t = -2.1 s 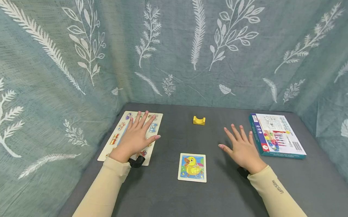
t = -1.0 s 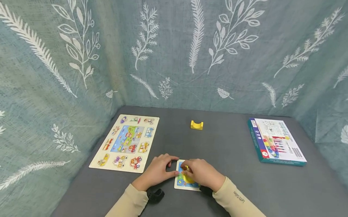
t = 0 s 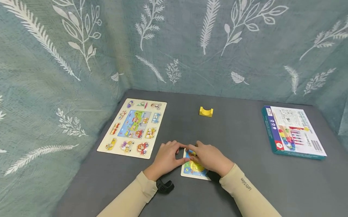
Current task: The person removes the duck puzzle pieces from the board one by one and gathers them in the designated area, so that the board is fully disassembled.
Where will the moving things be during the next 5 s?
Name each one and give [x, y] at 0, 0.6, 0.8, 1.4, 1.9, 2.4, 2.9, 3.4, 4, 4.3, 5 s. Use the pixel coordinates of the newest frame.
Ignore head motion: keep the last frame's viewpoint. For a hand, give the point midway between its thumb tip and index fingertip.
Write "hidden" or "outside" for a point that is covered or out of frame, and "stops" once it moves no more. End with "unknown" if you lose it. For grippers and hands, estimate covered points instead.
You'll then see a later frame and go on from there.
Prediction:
blue puzzle piece with orange duck beak: [189, 154] [192, 153] [192, 152] [204, 140] [217, 137] [214, 139] stops
yellow duck head puzzle piece: [197, 154] [197, 154] [197, 154] [197, 154] [197, 154] [197, 154] [197, 154] [196, 154] [193, 153] [194, 152] [208, 136]
right hand: [182, 153] [183, 152] [183, 151] [194, 137] [209, 133] [206, 137] [186, 151] [183, 155] [182, 153] [184, 151] [201, 131]

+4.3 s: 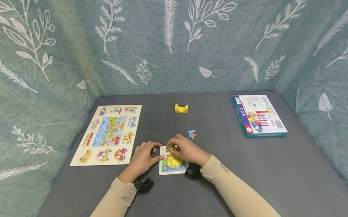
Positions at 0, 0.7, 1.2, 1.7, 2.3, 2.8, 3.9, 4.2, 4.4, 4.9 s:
yellow duck head puzzle piece: [173, 149] [183, 132] [206, 125] [207, 131] stops
blue and green corner puzzle piece: [182, 151] [182, 151] [182, 151] [182, 151] [180, 151] [180, 153] [180, 152] [182, 149] [199, 132] [223, 131]
right hand: [163, 150] [176, 127] [194, 125] [195, 131] [173, 150] [172, 154] [170, 152] [172, 146] [188, 132] [210, 131]

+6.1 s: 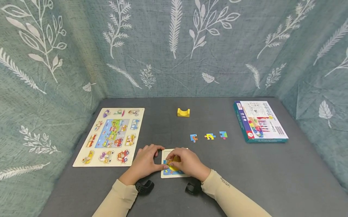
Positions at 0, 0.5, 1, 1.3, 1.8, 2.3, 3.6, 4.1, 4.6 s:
blue, green and orange edge puzzle piece: [169, 162] [188, 148] [192, 154] stops
yellow duck body puzzle piece: [175, 162] [175, 162] [175, 162] [175, 162] [175, 163] [175, 162] [211, 150] stops
right hand: [162, 161] [180, 147] [185, 151] [183, 150] [166, 164] [167, 162] [204, 149] [201, 150] [188, 148]

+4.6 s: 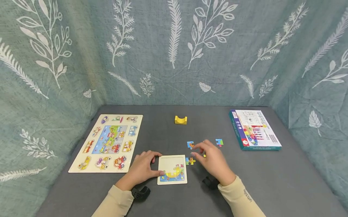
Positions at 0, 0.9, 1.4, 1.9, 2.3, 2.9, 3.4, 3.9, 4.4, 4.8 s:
pink and yellow duck tail puzzle piece: [180, 168] [193, 160] [213, 146] [220, 155] stops
blue water corner puzzle piece with green patch: [164, 178] [164, 178] [164, 178] [164, 178] [164, 178] [163, 177] [164, 176] [173, 165] [172, 171] [164, 176]
yellow and blue duck belly puzzle piece: [172, 178] [172, 178] [172, 178] [172, 178] [172, 178] hidden hidden [180, 171] [179, 175] [171, 179]
right hand: [186, 153] [187, 155] [208, 145] [213, 152] [210, 150] [156, 173] [155, 175] [167, 163] [165, 166] [155, 172]

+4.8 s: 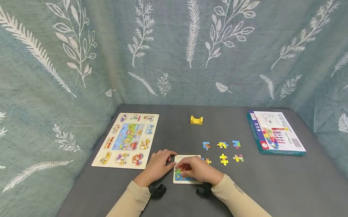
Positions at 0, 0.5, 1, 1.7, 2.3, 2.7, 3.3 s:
blue water corner puzzle piece with green patch: [179, 175] [180, 174] [209, 170] [207, 176] stops
yellow and blue duck belly puzzle piece: [187, 178] [188, 176] [188, 176] [188, 176] [188, 176] [186, 180] [217, 163]
right hand: [171, 170] [173, 166] [199, 164] [200, 173] [192, 173] [176, 179] [201, 164]

